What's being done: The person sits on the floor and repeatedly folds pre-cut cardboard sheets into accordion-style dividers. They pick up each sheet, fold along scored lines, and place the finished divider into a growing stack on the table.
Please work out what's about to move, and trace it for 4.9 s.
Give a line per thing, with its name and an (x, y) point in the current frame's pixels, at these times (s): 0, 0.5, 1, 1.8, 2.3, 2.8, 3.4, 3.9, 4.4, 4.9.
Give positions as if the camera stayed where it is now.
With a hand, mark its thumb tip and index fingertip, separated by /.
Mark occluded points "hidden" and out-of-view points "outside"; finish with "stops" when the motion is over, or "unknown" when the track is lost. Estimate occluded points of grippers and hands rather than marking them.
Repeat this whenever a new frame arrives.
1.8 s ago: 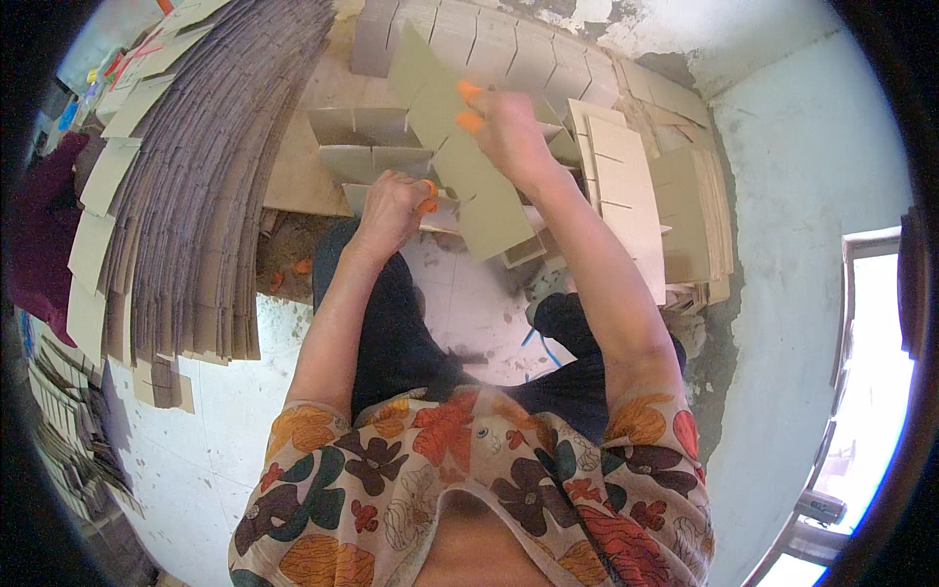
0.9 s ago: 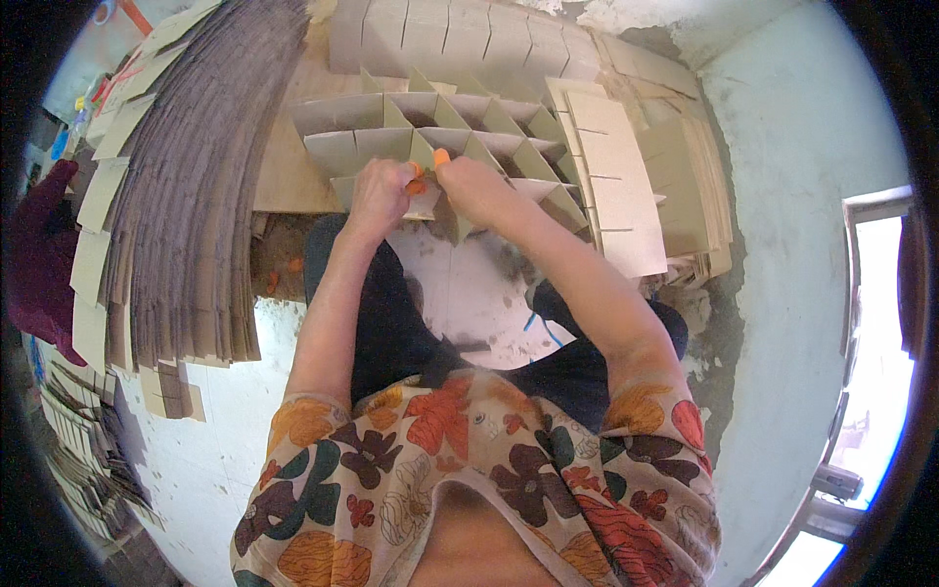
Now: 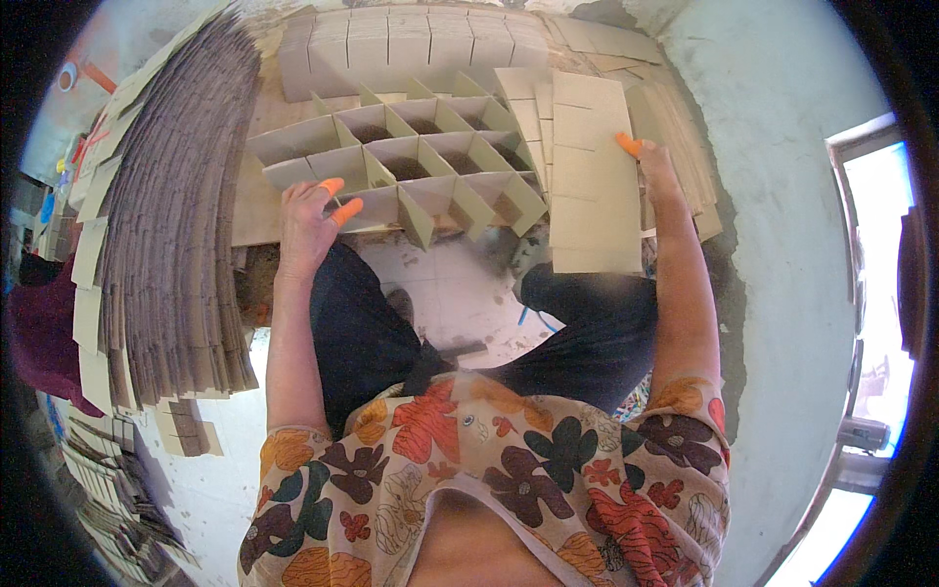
short slotted cardboard strip: (594, 170) (496, 125) (326, 144) (313, 152) (312, 163) (318, 178) hidden hidden hidden hidden
cardboard divider grid: (408, 161) (381, 164) (394, 166) (395, 157) (388, 155) (387, 157) (425, 154) (444, 146) (475, 152) (337, 60)
small bunch of short slotted cardboard strips: (531, 125) (531, 125) (531, 125) (531, 125) (531, 125) (531, 125) (574, 156) (576, 156) (652, 141) (647, 154)
left hand: (355, 206)/(340, 184) (316, 210)/(305, 193) (322, 211)/(317, 205) (326, 211)/(323, 206) (327, 208)/(322, 198) (327, 206)/(322, 200) (346, 193)/(338, 114) (351, 131)/(364, 73) (356, 134)/(361, 99) (296, 103)/(327, 49)
right hand: (619, 138)/(619, 146) (513, 51)/(533, 15) (320, 88)/(325, 61) (310, 113)/(316, 100) (320, 155)/(329, 137) (354, 208)/(354, 204) (583, 138)/(626, 110) (594, 171)/(611, 136) (676, 147)/(683, 126) (680, 169)/(700, 147)

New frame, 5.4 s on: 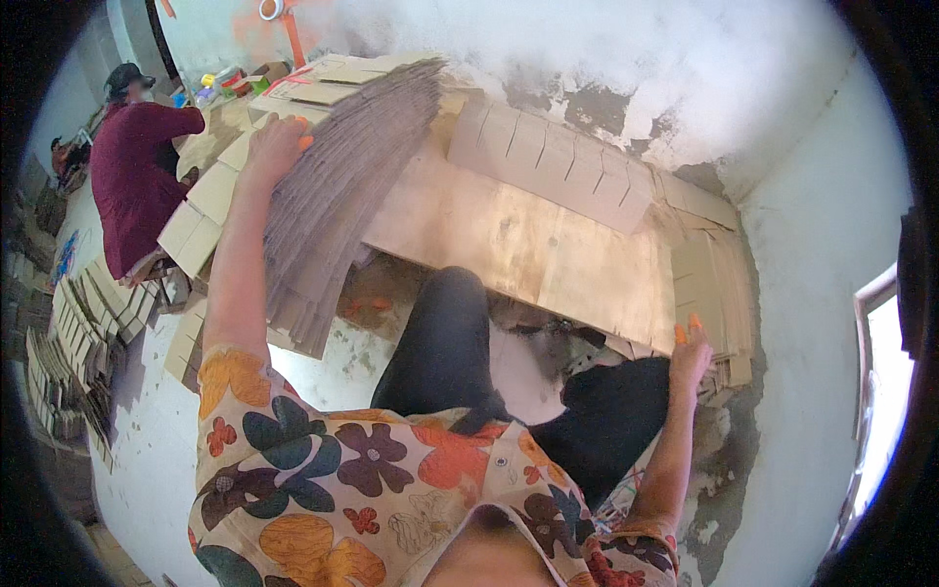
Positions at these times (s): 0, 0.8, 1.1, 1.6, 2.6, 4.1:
large stack of flattened cardboard dividers: (315, 198) (302, 203) (288, 198) (299, 230) (420, 265) (153, 305)
left hand: (303, 141)/(297, 132) (269, 133)/(263, 133) (248, 139)/(240, 136) (279, 162)/(259, 143) (326, 250)/(290, 236) (61, 316)/(40, 305)
right hand: (680, 329)/(695, 316) (509, 323)/(512, 309) (513, 337)/(507, 332) (353, 297)/(350, 302) (422, 301)/(422, 307) (165, 177)/(177, 180)

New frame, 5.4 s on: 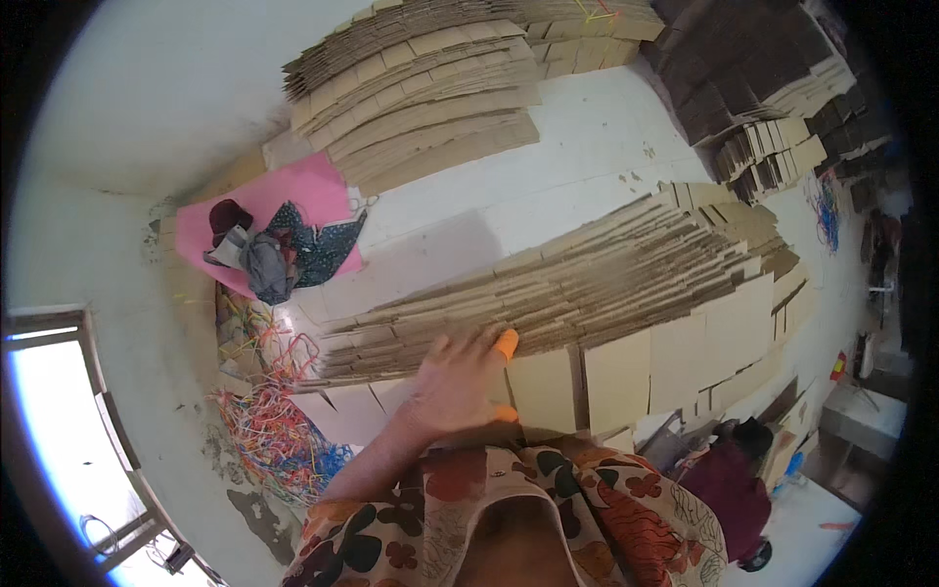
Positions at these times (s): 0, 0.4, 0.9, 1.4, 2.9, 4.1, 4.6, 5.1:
large stack of flattened cardboard dividers: (558, 323) (491, 157) (460, 133) (465, 131) (464, 168) hidden hidden hidden
left hand: (519, 416)/(509, 333) (445, 212)/(438, 162) (426, 163)/(424, 134) (414, 168)/(418, 147) (430, 261)/(442, 247) unknown
right hand: (509, 325)/(508, 323) (491, 261)/(489, 271) (474, 222)/(466, 236) (463, 191)/(456, 199) (421, 433)/(418, 428) (385, 486)/(386, 482) (405, 544)/(403, 538) outside

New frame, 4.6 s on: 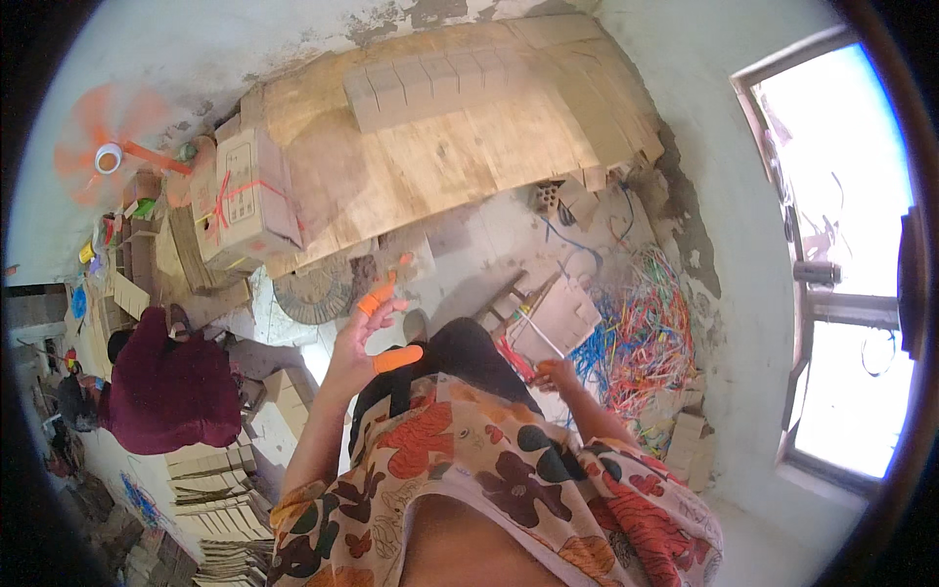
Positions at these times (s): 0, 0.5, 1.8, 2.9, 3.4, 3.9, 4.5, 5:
low metal stool with cardboard seat: (546, 323) (546, 323) (546, 323) (546, 323) (546, 323) (546, 323) (546, 323) (530, 340)
left hand: (415, 358)/(389, 292) (427, 167)/(406, 123) (425, 107)/(430, 80) (431, 120)/(430, 86) (444, 114)/(430, 76) (447, 103)/(429, 71) (463, 265)/(451, 245) (472, 259)/(456, 237)
right hand: (538, 369)/(539, 370) (519, 191)/(526, 155) (463, 88)/(467, 68) (491, 102)/(465, 77) (474, 103)/(469, 73) (470, 100)/(470, 71) (542, 222)/(543, 208) (552, 353)/(535, 354)

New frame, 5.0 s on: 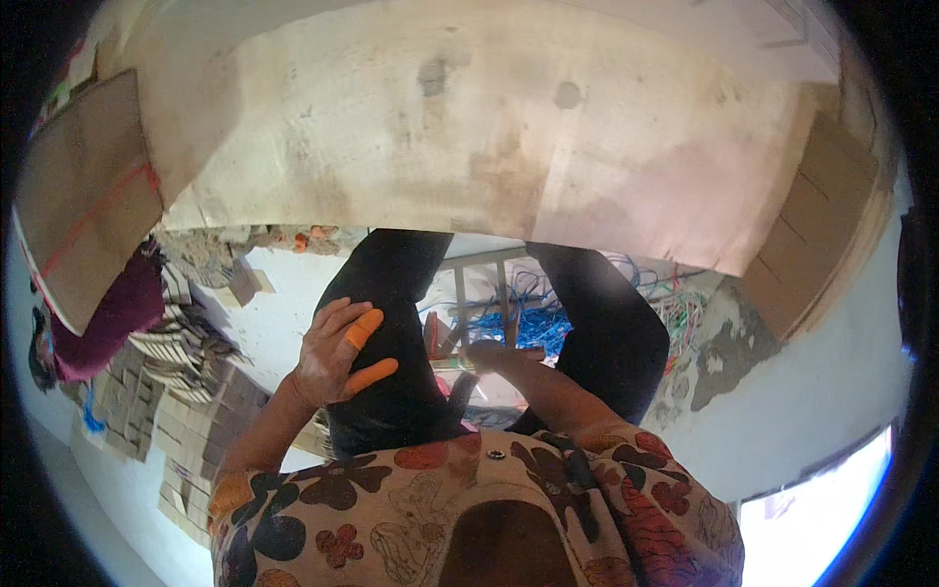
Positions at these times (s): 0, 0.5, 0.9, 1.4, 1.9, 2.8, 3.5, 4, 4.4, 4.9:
low metal stool with cardboard seat: (484, 323) (500, 300) (501, 302) (508, 284) (514, 268) stops
short slotted cardboard strip: hidden hidden hidden (811, 278) (809, 219) (882, 294) (867, 247) (852, 221) (837, 199) (840, 192)
long slotted cardboard strip: hidden hidden hidden hidden hidden hidden outside outside (560, 101) (678, 232)
left hand: (389, 365)/(379, 317) (398, 349)/(384, 302) (394, 321)/(382, 293) (377, 292)/(357, 276) (421, 244)/(402, 226) outside (752, 14)/(768, 14) (719, 63)/(723, 61) (738, 134)/(741, 133) (774, 161)/(789, 91)
right hand: (483, 383)/(471, 357) (503, 333)/(501, 322) (482, 316)/(487, 301) (771, 323)/(784, 322) (795, 267)/(818, 271) (826, 325)/(853, 337) (814, 287)/(862, 328) (802, 275)/(857, 302) (792, 257)/(845, 283) (764, 252)/(825, 270)

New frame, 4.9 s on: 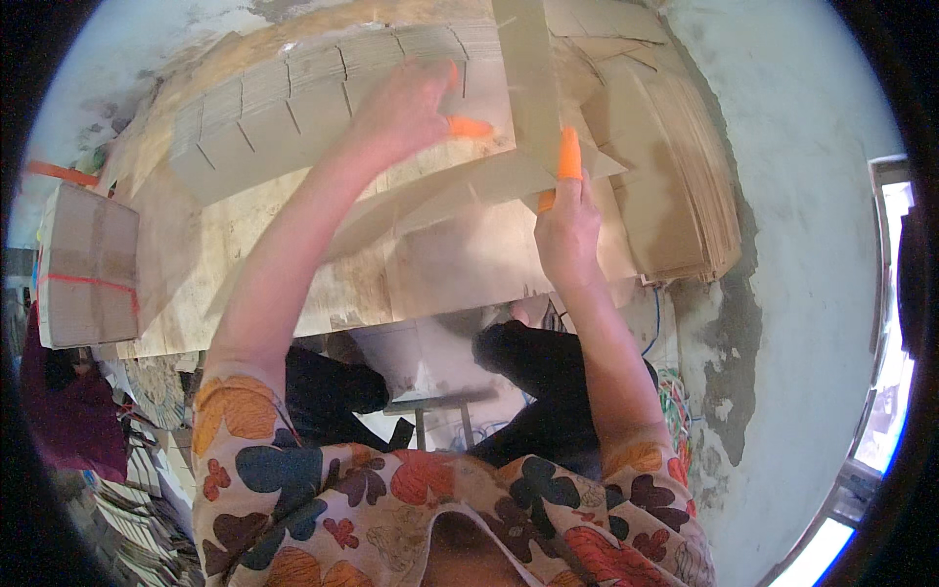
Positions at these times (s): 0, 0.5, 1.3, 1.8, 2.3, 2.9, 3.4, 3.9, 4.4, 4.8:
short slotted cardboard strip: (531, 95) (515, 85) (514, 93) (502, 101) (506, 101) (522, 120) (539, 188) (544, 218) (545, 227) (545, 227)
long slotted cardboard strip: (425, 205) (429, 220) (431, 232) (426, 243) (430, 243) (431, 281) (435, 312) (442, 316) stops
long slotted cardboard strip: hidden (314, 136) (369, 152) (424, 170) (427, 170) (414, 201) (400, 248) stops
long slotted cardboard strip: hidden hidden hidden hidden (315, 127) (330, 133) (364, 177) (366, 195) stops
left hand: (475, 131)/(447, 91) (409, 82)/(416, 71) (455, 115)/(454, 113) (427, 88)/(413, 43) (410, 71)/(409, 64) (442, 80)/(440, 70) (472, 137)/(458, 127) (400, 167)/(383, 136) (375, 322)/(360, 293) (396, 329)/(380, 303)
right hand: (550, 195)/(572, 136) (536, 189)/(562, 131) (542, 209)/(547, 161) (537, 226)/(541, 175) (540, 225)/(550, 171) (558, 253)/(564, 192) (570, 299)/(573, 261) (585, 263)/(580, 229) (649, 217)/(673, 199) (658, 203)/(666, 182)

